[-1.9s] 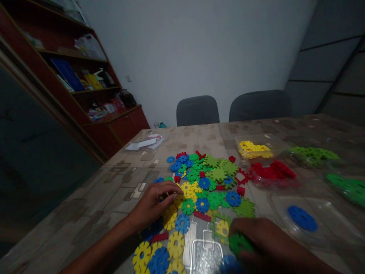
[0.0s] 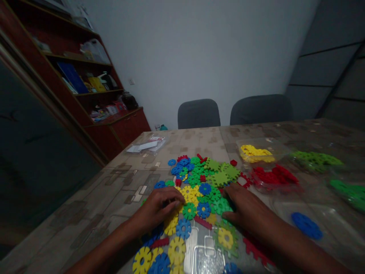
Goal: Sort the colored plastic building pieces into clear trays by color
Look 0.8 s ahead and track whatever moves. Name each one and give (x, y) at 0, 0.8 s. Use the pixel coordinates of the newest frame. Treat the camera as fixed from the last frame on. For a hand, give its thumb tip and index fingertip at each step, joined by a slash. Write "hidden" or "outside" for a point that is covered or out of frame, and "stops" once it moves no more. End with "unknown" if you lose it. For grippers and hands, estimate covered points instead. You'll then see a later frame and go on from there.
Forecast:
right hand: (227, 216)/(220, 199) (221, 216)/(211, 197)

